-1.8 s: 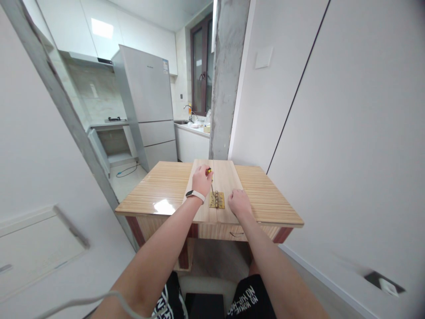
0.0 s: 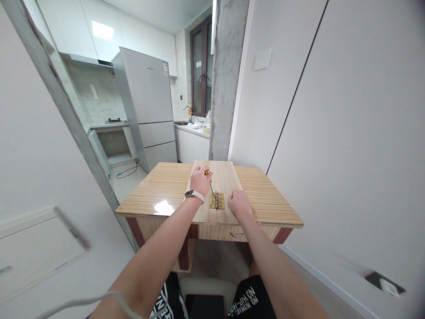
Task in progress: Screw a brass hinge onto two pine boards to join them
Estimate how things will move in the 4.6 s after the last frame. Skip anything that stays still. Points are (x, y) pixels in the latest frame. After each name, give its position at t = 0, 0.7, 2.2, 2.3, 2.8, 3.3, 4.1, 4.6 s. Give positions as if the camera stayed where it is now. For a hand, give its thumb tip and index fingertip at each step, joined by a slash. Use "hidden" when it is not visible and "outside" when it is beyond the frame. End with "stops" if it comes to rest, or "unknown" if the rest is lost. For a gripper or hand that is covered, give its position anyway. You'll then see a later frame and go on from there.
yellow and black screwdriver: (209, 179) (210, 180) hidden hidden (232, 196) stops
left hand: (211, 173)/(210, 172) (212, 174)/(212, 172) (234, 195)/(237, 196) (236, 199)/(238, 197) (207, 189)/(206, 187) (207, 188)/(208, 190) (219, 190)/(221, 192) (220, 191)/(221, 193)

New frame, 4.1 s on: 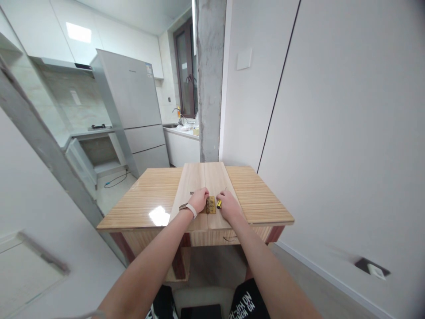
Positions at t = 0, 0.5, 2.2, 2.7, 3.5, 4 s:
yellow and black screwdriver: (220, 203) (219, 202) (222, 179) (215, 178) (211, 178) (211, 179)
right hand: (221, 202)/(217, 202) (221, 202)/(216, 201) (216, 179)/(222, 177) (212, 179)/(216, 176) (209, 180)/(210, 174) (212, 173)/(207, 172)

